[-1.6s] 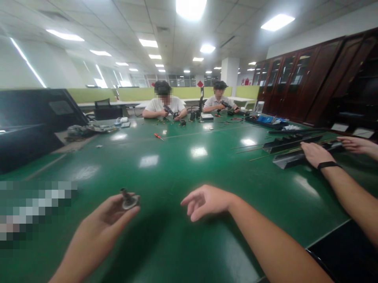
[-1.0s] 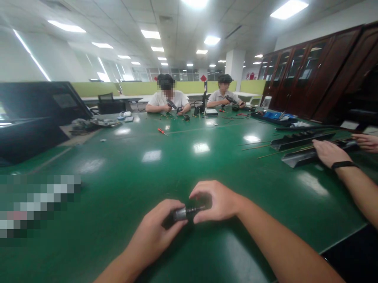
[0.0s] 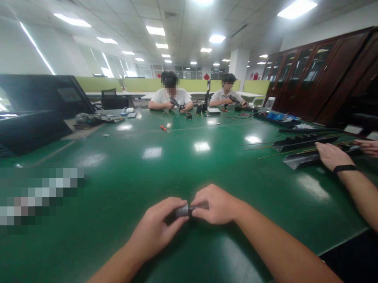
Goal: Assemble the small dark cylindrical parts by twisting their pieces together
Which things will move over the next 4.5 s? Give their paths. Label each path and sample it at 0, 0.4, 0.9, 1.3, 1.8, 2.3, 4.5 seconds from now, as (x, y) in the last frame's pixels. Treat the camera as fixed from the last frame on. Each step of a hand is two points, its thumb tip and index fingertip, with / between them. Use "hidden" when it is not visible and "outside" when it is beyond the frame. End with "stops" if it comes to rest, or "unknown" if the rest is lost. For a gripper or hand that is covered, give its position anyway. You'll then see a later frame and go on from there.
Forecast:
dark cylindrical housing with gray collar: (180, 211) (180, 211) (178, 209) (177, 209) (175, 207) (174, 206) hidden
dark threaded shaft: (197, 208) (195, 208) (194, 207) (192, 206) (192, 204) (191, 203) (181, 219)
left hand: (184, 218)/(186, 205) (183, 217)/(185, 206) (182, 215)/(183, 204) (181, 214)/(183, 204) (180, 212)/(181, 201) (178, 212)/(179, 200) (132, 234)/(129, 207)
right hand: (193, 215)/(193, 216) (194, 215)/(193, 215) (194, 214)/(193, 213) (192, 213)/(192, 210) (194, 209)/(194, 207) (196, 208)/(196, 205) (182, 228)/(176, 224)

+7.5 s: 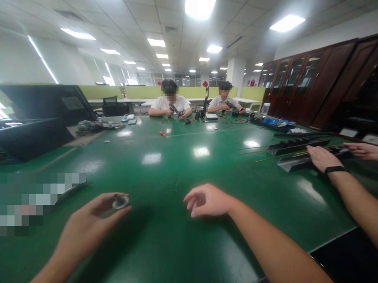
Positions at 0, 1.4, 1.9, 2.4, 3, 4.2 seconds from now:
dark cylindrical housing with gray collar: (120, 203) (177, 210) (176, 210) (175, 209) (174, 208) (171, 207)
dark threaded shaft: (118, 197) (193, 206) (192, 206) (189, 206) stops
left hand: (131, 205)/(124, 199) (181, 215)/(181, 206) (179, 215)/(179, 206) (178, 214)/(178, 204) (176, 215)/(176, 204) (174, 212)/(174, 201)
right hand: (191, 221)/(183, 204) (187, 214)/(185, 211) (187, 213)/(185, 210) (189, 211)/(188, 208) (190, 210)/(189, 207) (193, 207)/(192, 204)

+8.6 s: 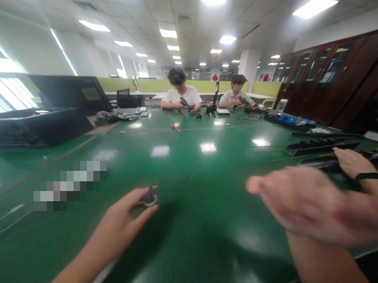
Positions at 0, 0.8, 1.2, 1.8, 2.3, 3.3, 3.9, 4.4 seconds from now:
dark cylindrical housing with gray collar: (150, 200) (188, 206) (189, 208) (188, 209) (187, 208) (185, 206) (184, 205) (183, 203)
dark threaded shaft: (151, 192) (205, 205) (205, 206) (204, 207) (204, 206) (203, 203) stops
left hand: (157, 206)/(155, 191) (194, 211)/(196, 203) (193, 212)/(197, 205) (192, 213)/(195, 206) (192, 212)/(194, 204) (190, 210)/(192, 202) (189, 209)/(191, 201) (188, 208)/(190, 199)
right hand: (291, 165)/(278, 162) (201, 213)/(199, 208) (200, 213)/(198, 209) (201, 213)/(200, 210) (202, 212)/(201, 209) (204, 209)/(204, 205) (205, 207)/(205, 205) (206, 205)/(206, 202)

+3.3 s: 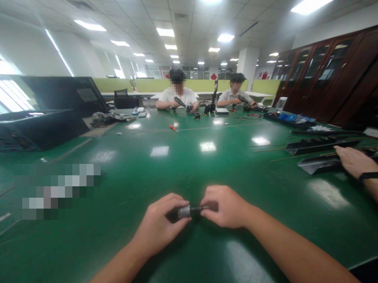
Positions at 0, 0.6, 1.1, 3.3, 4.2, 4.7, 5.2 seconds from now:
dark threaded shaft: (201, 208) (200, 207) (199, 206) (186, 222) hidden hidden hidden
left hand: (188, 216)/(190, 208) (187, 215)/(189, 207) (186, 214)/(187, 204) (189, 226)/(195, 220) unknown
right hand: (203, 214)/(202, 210) (203, 212)/(204, 210) (204, 211)/(205, 207) (187, 230)/(181, 230) (203, 204)/(198, 198) stops

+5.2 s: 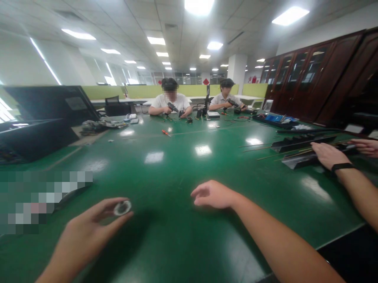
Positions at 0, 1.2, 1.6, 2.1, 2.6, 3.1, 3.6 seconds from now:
right hand: (194, 205)/(190, 198) (189, 219)/(188, 213) (188, 215)/(191, 217) (187, 214)/(193, 217) (188, 213)/(193, 216) stops

